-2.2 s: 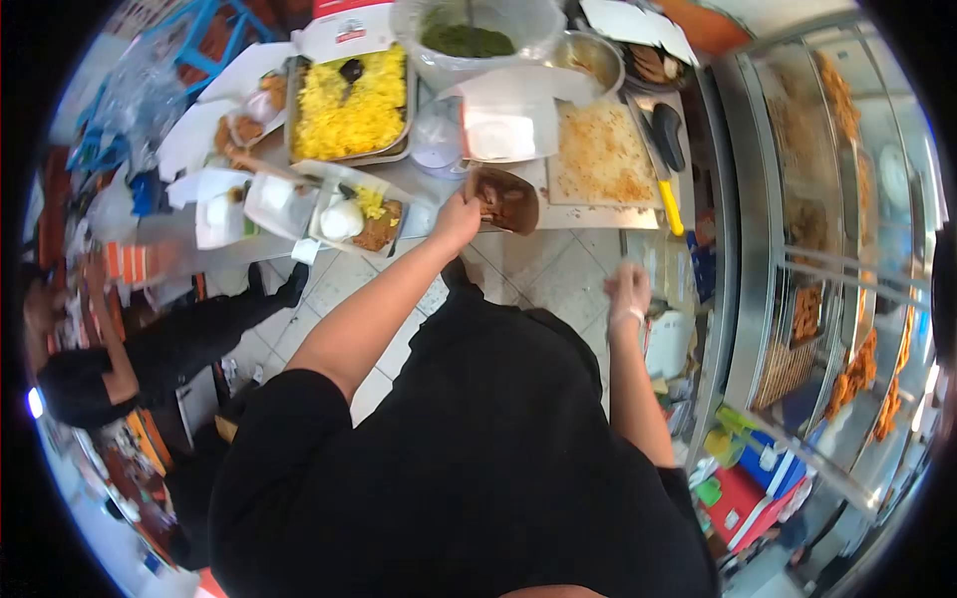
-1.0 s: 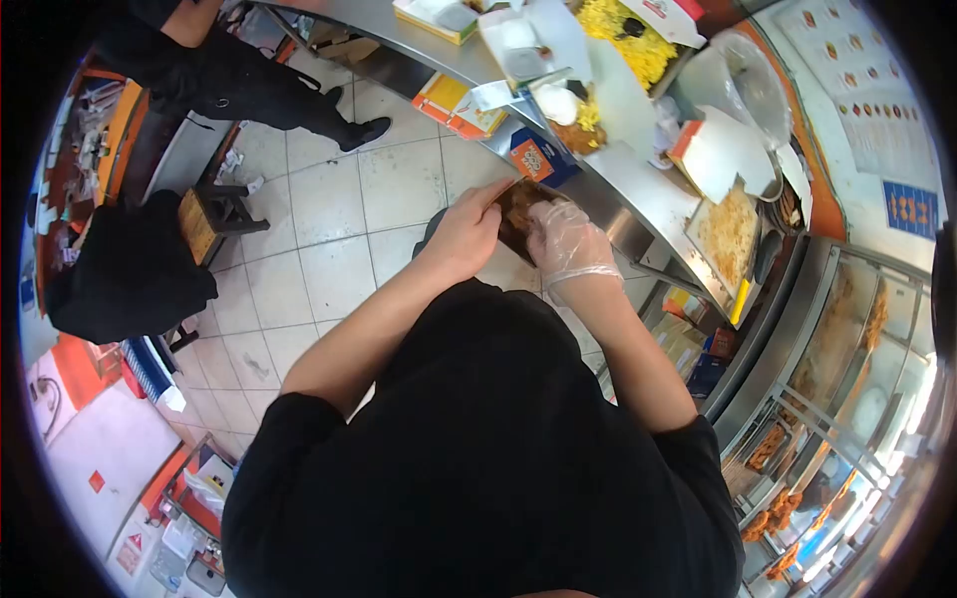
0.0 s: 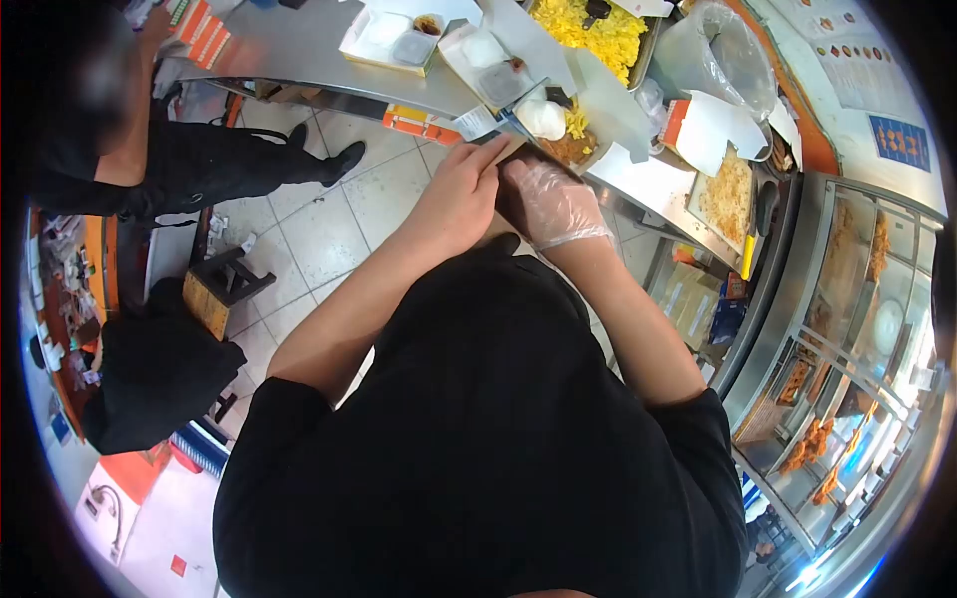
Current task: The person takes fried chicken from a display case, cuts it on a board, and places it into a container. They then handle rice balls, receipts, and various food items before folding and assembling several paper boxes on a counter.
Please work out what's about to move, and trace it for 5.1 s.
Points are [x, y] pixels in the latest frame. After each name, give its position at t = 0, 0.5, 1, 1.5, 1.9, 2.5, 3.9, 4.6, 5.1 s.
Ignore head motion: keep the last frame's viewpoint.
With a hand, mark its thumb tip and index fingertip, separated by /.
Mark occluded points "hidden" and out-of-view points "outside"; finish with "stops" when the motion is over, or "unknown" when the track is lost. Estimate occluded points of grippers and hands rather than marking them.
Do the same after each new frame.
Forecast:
brown paper food container: [511, 182] [475, 126] [280, 36] [312, 16] [312, 16] hidden hidden hidden hidden
left hand: [489, 163]/[503, 133] [424, 115]/[442, 99] [269, 54]/[273, 51] [408, 142]/[413, 137] [512, 274]/[505, 263] [593, 299]/[590, 289] [645, 412]/[645, 403] [690, 411]/[687, 403] [665, 344]/[663, 339]
right hand: [517, 186]/[515, 170] [599, 142]/[602, 124] [550, 218]/[558, 208] [566, 389]/[558, 381] [560, 524]/[559, 519] [617, 506]/[616, 504] [702, 543]/[695, 546] outside/[757, 590] [772, 541]/[772, 535]

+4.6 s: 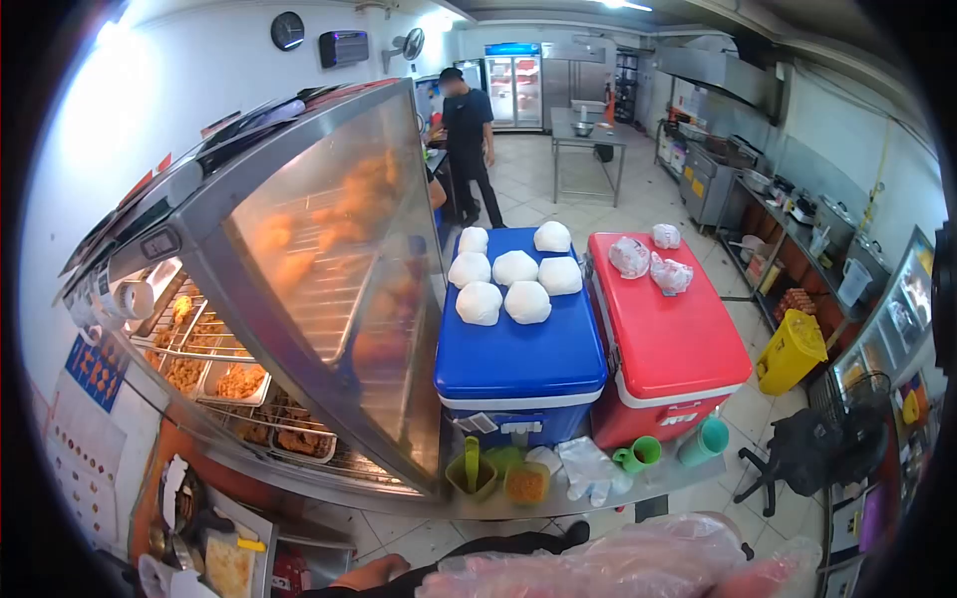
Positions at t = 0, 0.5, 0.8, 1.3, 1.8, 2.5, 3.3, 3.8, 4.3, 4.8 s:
left hand: [408, 573]/[411, 567] [400, 558]/[400, 555] [408, 585]/[408, 585] [401, 590]/[401, 590] [405, 588]/[401, 587] outside outside outside outside outside
right hand: [800, 542]/outside [509, 251]/[517, 243] [530, 237]/[540, 233] [569, 243]/[571, 236] [617, 208]/[626, 222] [619, 198]/[621, 214] [560, 186]/[554, 197] [539, 195]/[528, 210] [538, 252]/[539, 250] [540, 208]/[543, 202]

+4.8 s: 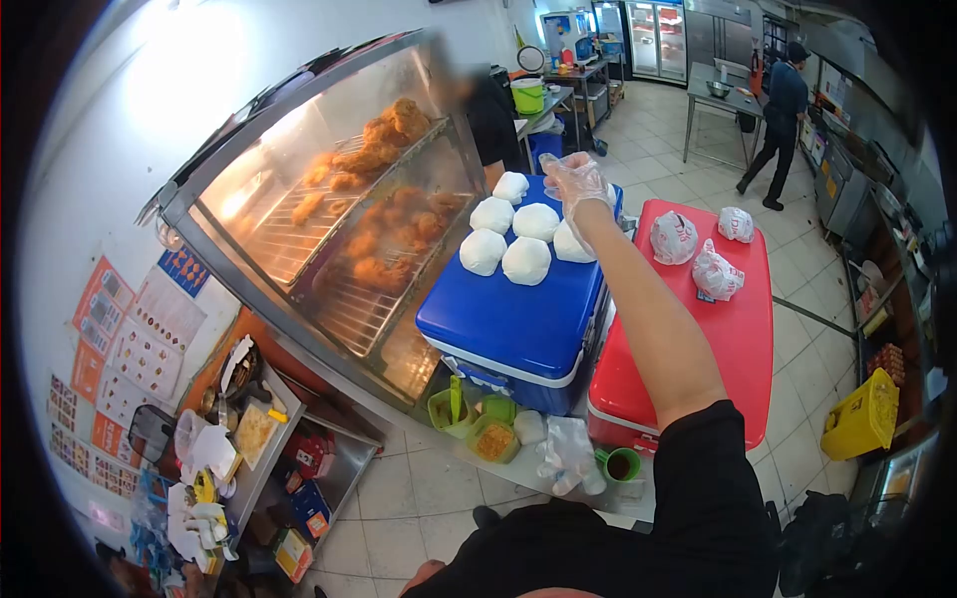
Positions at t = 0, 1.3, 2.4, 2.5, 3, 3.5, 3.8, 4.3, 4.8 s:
left hand: [446, 563]/[446, 567] [445, 555]/[442, 557] [404, 513]/[405, 513] [395, 489]/[398, 488] [381, 464]/[382, 460] [386, 450]/[385, 448] [386, 463]/[383, 463] [390, 478]/[388, 479] [392, 475]/[392, 479]
right hand: [543, 161]/[556, 155] [587, 135]/[601, 133] [623, 130]/[628, 134] [602, 137]/[609, 136] [524, 309]/[544, 317] [529, 305]/[546, 319] [549, 233]/[563, 243] [533, 113]/[580, 91] [510, 131]/[537, 129]

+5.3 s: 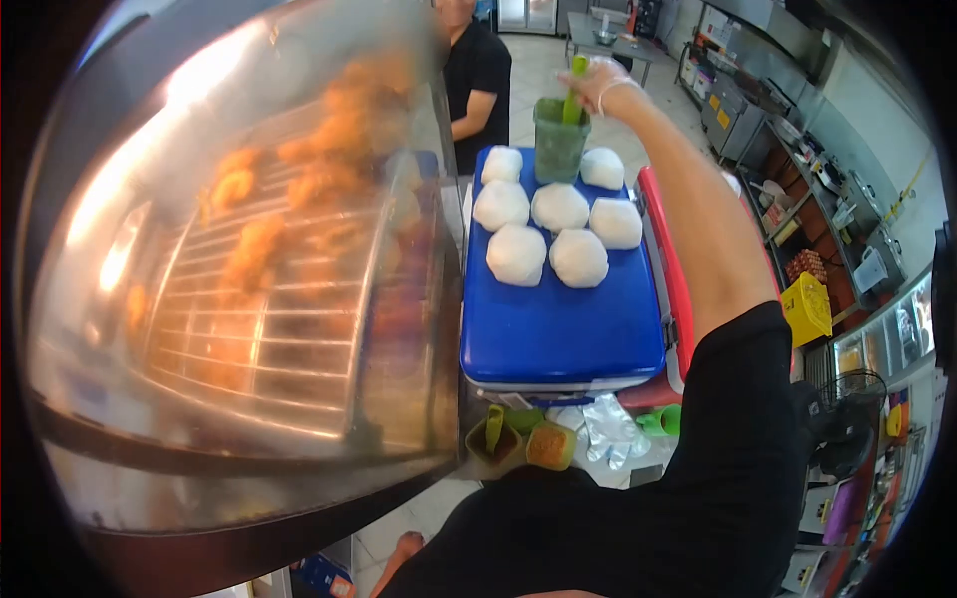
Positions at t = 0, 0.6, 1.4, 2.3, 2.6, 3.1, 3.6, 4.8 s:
long green plastic spoon: [574, 90] [598, 98] [624, 155] outside hidden hidden hidden outside
left hand: [426, 536]/[423, 538] [419, 531]/[420, 526] outside outside outside outside outside outside
right hand: [557, 76]/[581, 94] [636, 70]/[643, 66] [703, 150]/[684, 152] outside unknown

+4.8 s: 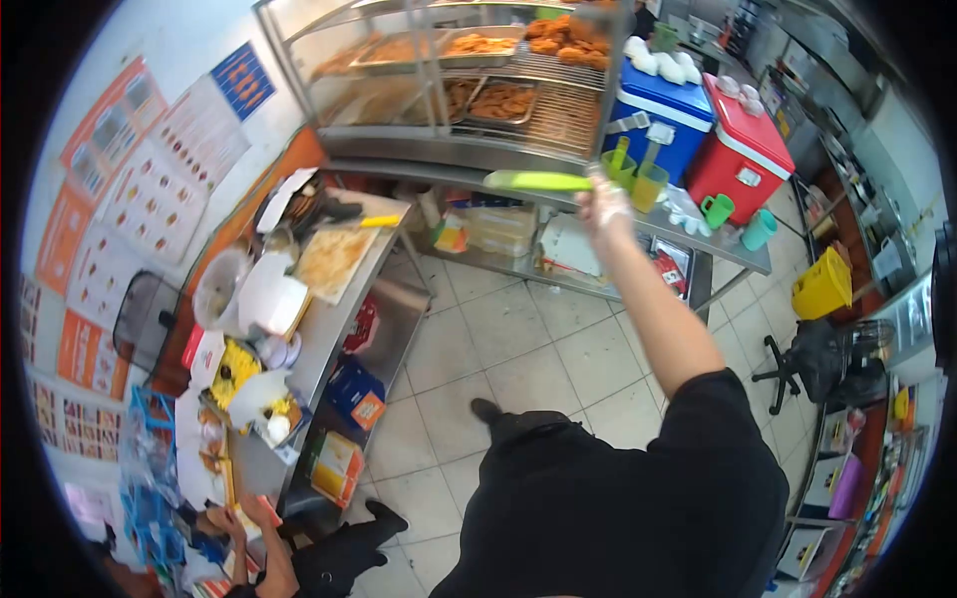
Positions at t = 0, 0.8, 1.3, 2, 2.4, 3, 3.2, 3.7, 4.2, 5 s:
long green plastic spoon: [538, 181] [679, 24] hidden hidden hidden hidden hidden hidden hidden hidden
left hand: [447, 547]/[445, 545] [528, 397]/[529, 403] [535, 397]/[531, 397] [396, 416]/[400, 417] [417, 374]/[419, 379] [374, 325]/[376, 331] [371, 320]/[374, 327] [379, 323]/[381, 331] [385, 328]/[386, 335] [371, 362]/[372, 363]
right hand: [591, 167]/[586, 185] [710, 24]/[699, 30] outside [494, 44]/[493, 41] [468, 43]/[473, 43] [464, 44]/[472, 44] [473, 47]/[479, 43] [479, 48]/[485, 48] [476, 23]/[475, 26] [341, 80]/[343, 86]

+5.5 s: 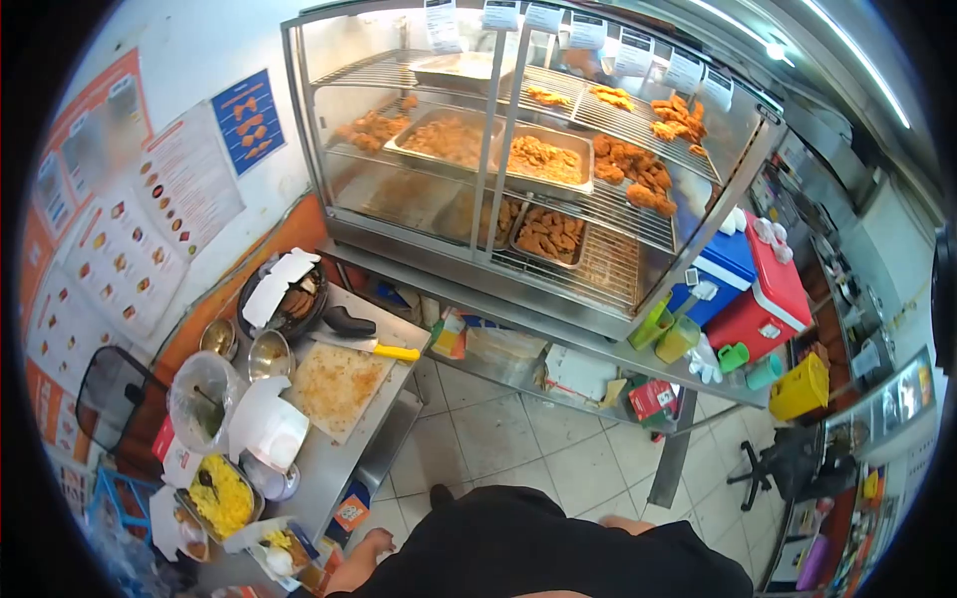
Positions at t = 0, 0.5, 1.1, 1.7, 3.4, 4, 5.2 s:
white paper receipt: [718, 88] [718, 88] [718, 88] [718, 88] [718, 88] [718, 88] [711, 108]
left hand: [396, 540]/[394, 538] [448, 536]/[443, 537] outside [300, 588]/[285, 581] [290, 532]/[282, 522] [295, 443]/[277, 432] [317, 429]/[301, 430]
right hand: [589, 525]/[587, 523] [564, 468]/[569, 465] [551, 458]/[554, 463] [306, 534]/[321, 526] [379, 453]/[380, 446] [576, 457]/[576, 457] [726, 105]/[721, 110]

